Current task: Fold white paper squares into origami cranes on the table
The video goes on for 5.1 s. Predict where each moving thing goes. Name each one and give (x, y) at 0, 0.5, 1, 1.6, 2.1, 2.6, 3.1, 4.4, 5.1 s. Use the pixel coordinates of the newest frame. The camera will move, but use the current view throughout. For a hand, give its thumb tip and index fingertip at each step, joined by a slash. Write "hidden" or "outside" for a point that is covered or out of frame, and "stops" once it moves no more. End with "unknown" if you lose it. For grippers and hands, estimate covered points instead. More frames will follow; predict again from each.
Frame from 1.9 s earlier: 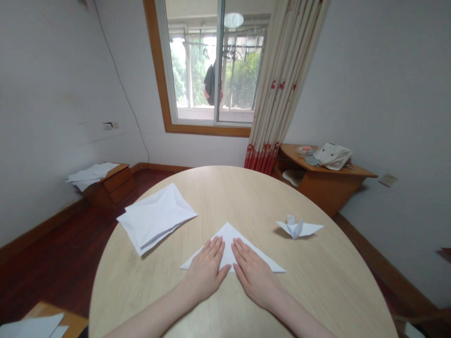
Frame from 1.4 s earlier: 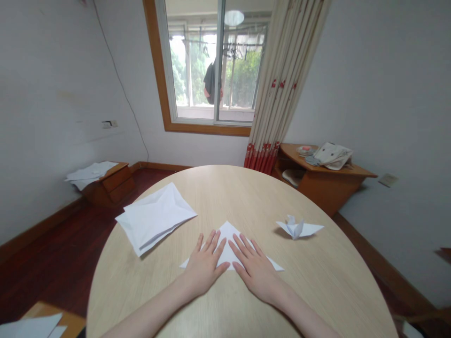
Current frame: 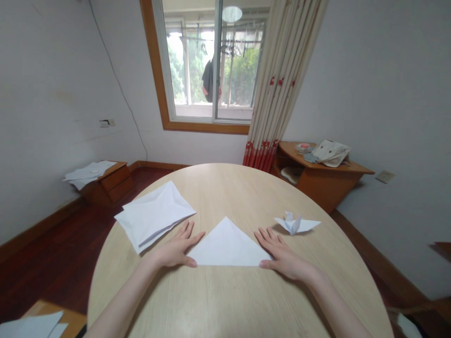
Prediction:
white paper square: (228, 246) (228, 247) (228, 246) (226, 245) (226, 242) (226, 237) (230, 233) (228, 242) (225, 244)
left hand: (195, 266)/(203, 233) (190, 266)/(200, 233) (188, 265)/(199, 232) (192, 266)/(198, 232) (218, 260)/(211, 229) (215, 247)/(213, 223) (211, 239)/(214, 223) (217, 253)/(219, 239) (224, 278)/(220, 236)
right hand: (259, 262)/(255, 233) (268, 264)/(260, 234) (270, 263)/(261, 234) (259, 248)/(253, 233) (242, 251)/(239, 227) (244, 247)/(245, 222) (249, 244)/(248, 223) (235, 280)/(231, 265) (242, 254)/(232, 240)

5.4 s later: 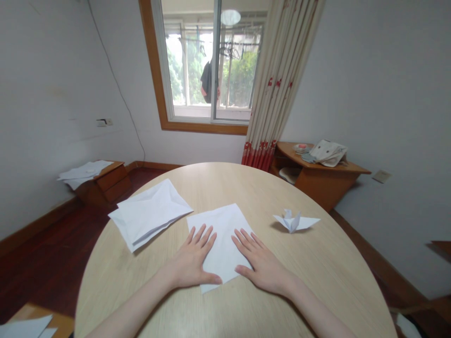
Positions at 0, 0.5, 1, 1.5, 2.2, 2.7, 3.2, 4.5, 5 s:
white paper square: (223, 242) (223, 243) (223, 239) (223, 236) (224, 239) (225, 239) (229, 233) stops
left hand: (222, 284)/(218, 235) (222, 275)/(217, 234) (221, 262)/(227, 244) (226, 267)/(232, 250) (221, 258)/(223, 243) (219, 256)/(220, 240) (223, 259)/(227, 250) (218, 255)/(217, 257) (215, 253)/(215, 256)
right hand: (235, 267)/(230, 238) (235, 267)/(229, 239) (246, 244)/(235, 234) (246, 249)/(235, 235) (243, 259)/(230, 249) (239, 275)/(229, 254) (244, 271)/(229, 252) (254, 257)/(238, 255) unknown

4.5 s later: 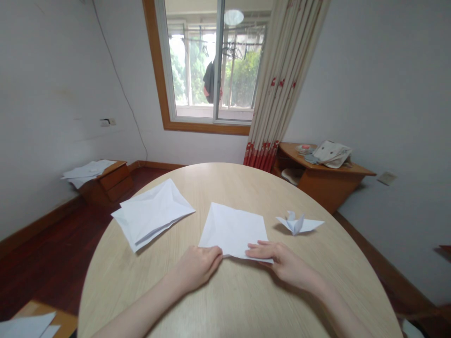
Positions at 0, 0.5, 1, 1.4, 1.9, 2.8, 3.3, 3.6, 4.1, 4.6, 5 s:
white paper square: (235, 233) (234, 232) (234, 233) (233, 233) (231, 234) (228, 238) (226, 243) (222, 242) (220, 243) (216, 239) (215, 239)
left hand: (220, 256)/(220, 258) (218, 255)/(218, 257) (219, 253)/(215, 257) (218, 254)/(213, 258) (224, 261)/(220, 263) (227, 272)/(229, 261) (232, 282)/(237, 262) (231, 282)/(236, 260) (231, 284)/(235, 256) (228, 276)/(231, 251) (227, 268)/(231, 252)

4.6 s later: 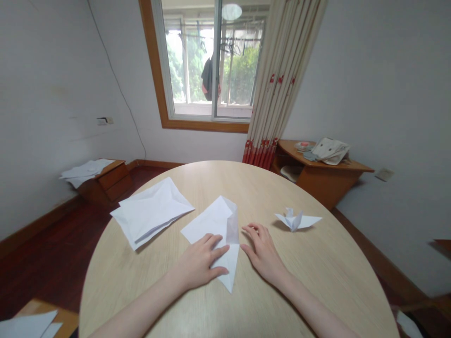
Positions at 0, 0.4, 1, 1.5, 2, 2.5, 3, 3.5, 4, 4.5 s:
white paper square: (216, 237) (215, 236) (214, 236) (214, 236) (215, 236) (215, 237) (215, 236) (217, 234) (223, 234) (226, 234)
left hand: (227, 272)/(230, 248) (226, 265)/(231, 249) (219, 258)/(231, 248) (219, 257)/(231, 249) (220, 256)/(231, 248) (220, 256)/(230, 249) (221, 256)/(230, 249) (231, 276)/(228, 247) (226, 277)/(231, 244) (225, 289)/(237, 253)
right hand: (245, 242)/(242, 231) (243, 241)/(246, 248) (240, 243)/(244, 251) (238, 253)/(242, 261) (238, 272)/(241, 279) (241, 286)/(242, 294) (239, 288)/(244, 293) (239, 253)/(235, 257) (248, 249)/(230, 238) (250, 251)/(238, 251)

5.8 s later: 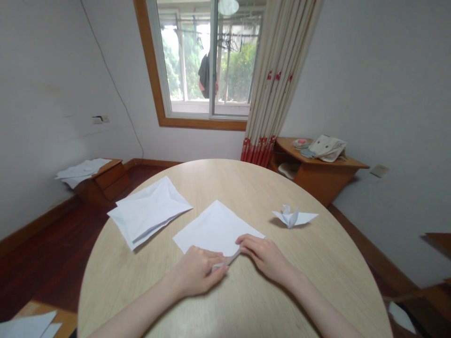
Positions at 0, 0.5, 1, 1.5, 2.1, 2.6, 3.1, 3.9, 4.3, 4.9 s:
white paper square: (216, 236) (210, 250) (207, 263) (202, 277) (201, 278) (206, 284) (214, 292) stops
left hand: (226, 267)/(231, 271) (224, 265)/(227, 266) (230, 270)/(236, 271) (227, 254)/(227, 279) (227, 270)/(229, 270) (226, 276)/(235, 270) (230, 283)/(236, 275) (233, 287)/(237, 274) (233, 282)/(236, 274) (233, 280)/(236, 275)
right hand: (241, 246)/(238, 252) (242, 243)/(243, 250) (237, 251)/(240, 257) (234, 259)/(238, 264) (234, 260)/(235, 264) (238, 258)/(238, 261) (240, 259)/(238, 262) (240, 258)/(236, 262) (239, 253)/(232, 241) (250, 266)/(262, 279)

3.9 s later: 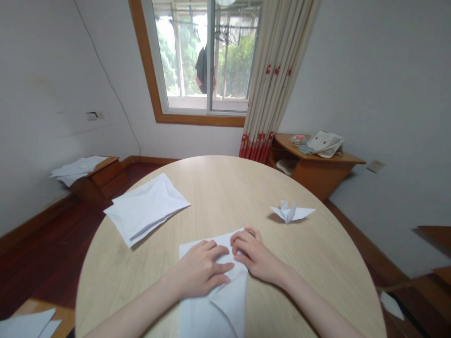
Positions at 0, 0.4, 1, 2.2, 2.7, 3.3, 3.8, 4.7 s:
left hand: (231, 281)/(236, 269) (232, 277)/(234, 269) (231, 276)/(235, 270) (230, 276)/(234, 272) (230, 277)/(235, 271) (230, 277)/(235, 272) (231, 277)/(235, 271) (225, 263)/(232, 253)
right hand: (238, 253)/(235, 257) (238, 248)/(230, 237) (248, 261)/(260, 273) (243, 239)/(251, 251) (241, 241)/(251, 252) (241, 227)/(246, 238) (242, 226)/(246, 237) (235, 235)/(236, 241)

